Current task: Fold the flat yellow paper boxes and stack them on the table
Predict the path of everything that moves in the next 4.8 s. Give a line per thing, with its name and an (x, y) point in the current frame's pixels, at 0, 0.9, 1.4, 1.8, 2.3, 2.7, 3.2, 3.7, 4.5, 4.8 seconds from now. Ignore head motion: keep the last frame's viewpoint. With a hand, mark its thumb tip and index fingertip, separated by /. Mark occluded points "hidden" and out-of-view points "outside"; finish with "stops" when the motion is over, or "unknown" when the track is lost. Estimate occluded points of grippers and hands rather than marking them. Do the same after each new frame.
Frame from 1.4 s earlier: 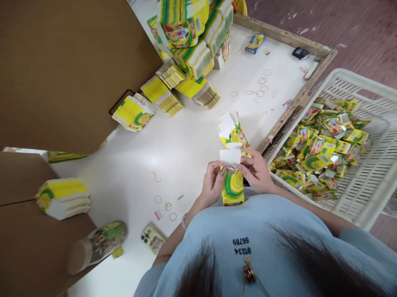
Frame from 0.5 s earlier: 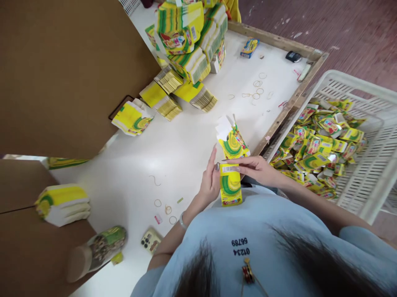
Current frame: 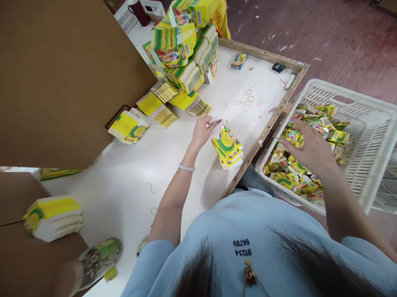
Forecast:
yellow paper box: (226, 139) (233, 138) (225, 165) (226, 184) (226, 185) (234, 182) hidden hidden hidden hidden
yellow paper box: hidden hidden hidden (224, 143) (224, 143) (224, 143) (226, 137) (225, 136) (226, 168) (230, 183)
left hand: (220, 121)/(214, 125) (235, 169)/(227, 139) (219, 169)/(212, 149) (219, 175)/(220, 165) (220, 172)/(213, 153) (221, 159)/(217, 141) (219, 117)/(217, 120) (216, 144)/(215, 119) (219, 169)/(209, 150) (222, 176)/(224, 169)
right hand: (279, 139)/(291, 121) (236, 141)/(221, 132) (232, 156)/(233, 148) (234, 168)/(227, 165) (229, 182)/(221, 166) (242, 164)/(233, 162) (268, 138)/(272, 122) (228, 138)/(225, 124) (232, 159)/(232, 152) (233, 167)/(232, 169)

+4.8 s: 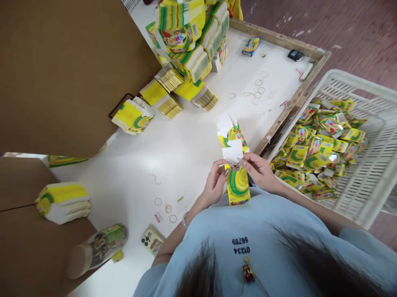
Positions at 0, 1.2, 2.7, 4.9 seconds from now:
yellow paper box: (233, 134) (233, 134) (233, 131) (232, 195)
left hand: (227, 171)/(229, 165) (228, 177)/(229, 167) (212, 130)/(217, 112) (225, 201)/(210, 176)
right hand: (239, 163)/(238, 165) (242, 173)/(231, 165) (229, 135)/(227, 125) unknown

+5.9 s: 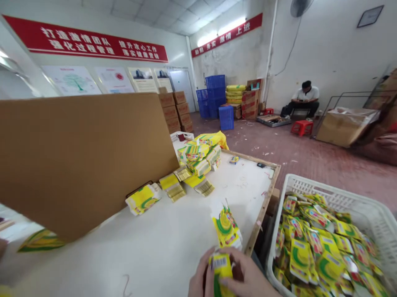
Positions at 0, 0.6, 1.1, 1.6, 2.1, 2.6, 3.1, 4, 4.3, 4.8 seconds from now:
yellow paper box: (222, 276) (235, 249) (229, 247) (265, 237) hidden hidden hidden hidden hidden hidden
yellow paper box: (226, 225) (226, 225) (226, 225) (226, 225) (220, 214) (219, 231) (233, 249) outside outside outside
left hand: (215, 257)/(219, 247) (225, 230)/(229, 222) (221, 228)/(224, 223) (222, 208)/(221, 204) (218, 197)/(216, 204) (217, 233)/(224, 229) (246, 293)/(229, 242) outside/(239, 291) outside/(244, 288) outside/(229, 266)
right hand: (219, 277)/(215, 253) (234, 241)/(230, 224) (232, 237)/(227, 226) (264, 222)/(259, 217) (273, 225)/(273, 210) (228, 236)/(227, 220) (237, 254)/(228, 248) (252, 289)/(247, 286) outside/(242, 293) outside

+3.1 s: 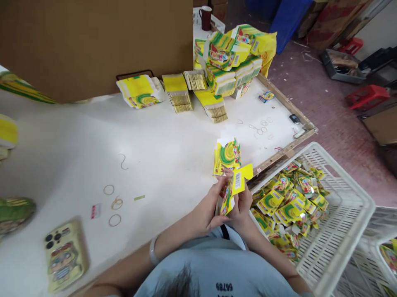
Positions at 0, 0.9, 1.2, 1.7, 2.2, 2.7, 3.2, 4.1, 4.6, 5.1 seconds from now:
yellow paper box: (233, 190) (216, 228) (215, 229) (217, 229) hidden hidden hidden hidden hidden hidden
yellow paper box: (229, 153) (229, 153) (229, 153) (229, 153) (232, 152) (234, 187) (246, 201) (224, 227) (223, 231) (233, 229)
left hand: (227, 221)/(225, 177) (211, 221)/(216, 208) (212, 214)/(220, 206) (209, 213)/(213, 190) (237, 132)/(229, 125) (231, 175)/(228, 180) (239, 240)/(238, 188) (219, 221)/(222, 209) (219, 213)/(226, 201) (221, 190)/(232, 182)
right hand: (227, 187)/(218, 176) (227, 210)/(224, 206) (223, 234)/(219, 210) (223, 222)/(216, 212) (288, 195)/(304, 182) (227, 191)/(244, 167) (239, 198)/(232, 185) (233, 209)/(230, 212) (225, 228)/(224, 205) (247, 212)/(240, 206)

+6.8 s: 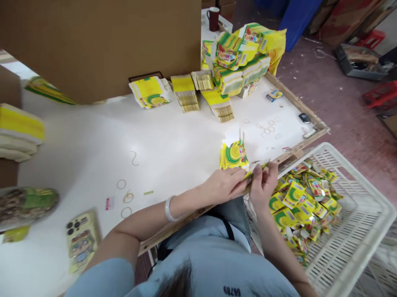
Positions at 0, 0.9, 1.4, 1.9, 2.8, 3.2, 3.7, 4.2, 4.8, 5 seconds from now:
yellow paper box: (253, 172) (244, 188) (254, 193) (249, 195) (226, 214) (228, 224) (230, 228) (233, 228) (258, 220) hidden
left hand: (248, 183)/(241, 187) (235, 211)/(234, 172) (249, 224)/(243, 178) (245, 226)/(238, 178) (221, 201)/(219, 180) (220, 207)/(229, 205) (227, 211)/(230, 205) (231, 213)/(233, 200) (226, 168)/(228, 167) (241, 133)/(231, 117)
right hand: (256, 165)/(258, 168) (244, 190)/(239, 178) unknown

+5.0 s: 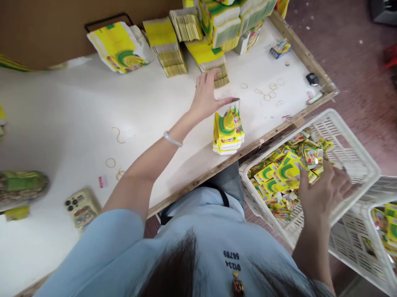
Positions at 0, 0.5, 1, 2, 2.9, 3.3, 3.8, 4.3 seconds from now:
yellow paper box: (230, 123) (235, 98) (240, 121) (241, 157) (221, 170) (223, 194) (221, 196) (237, 192)
left hand: (235, 101)/(224, 79) (225, 53)/(218, 60) (246, 84)/(234, 83) (235, 172)/(243, 156) (220, 166)/(219, 153) (220, 185)/(222, 182) (219, 181)/(223, 169) (222, 159)/(228, 149)
right hand: (301, 169)/(318, 160) (256, 149)/(261, 134) (244, 118)/(244, 131) (244, 154)/(236, 151) (231, 163)/(236, 155) (233, 180)/(228, 182) (224, 193)/(223, 176) (250, 177)/(245, 173)

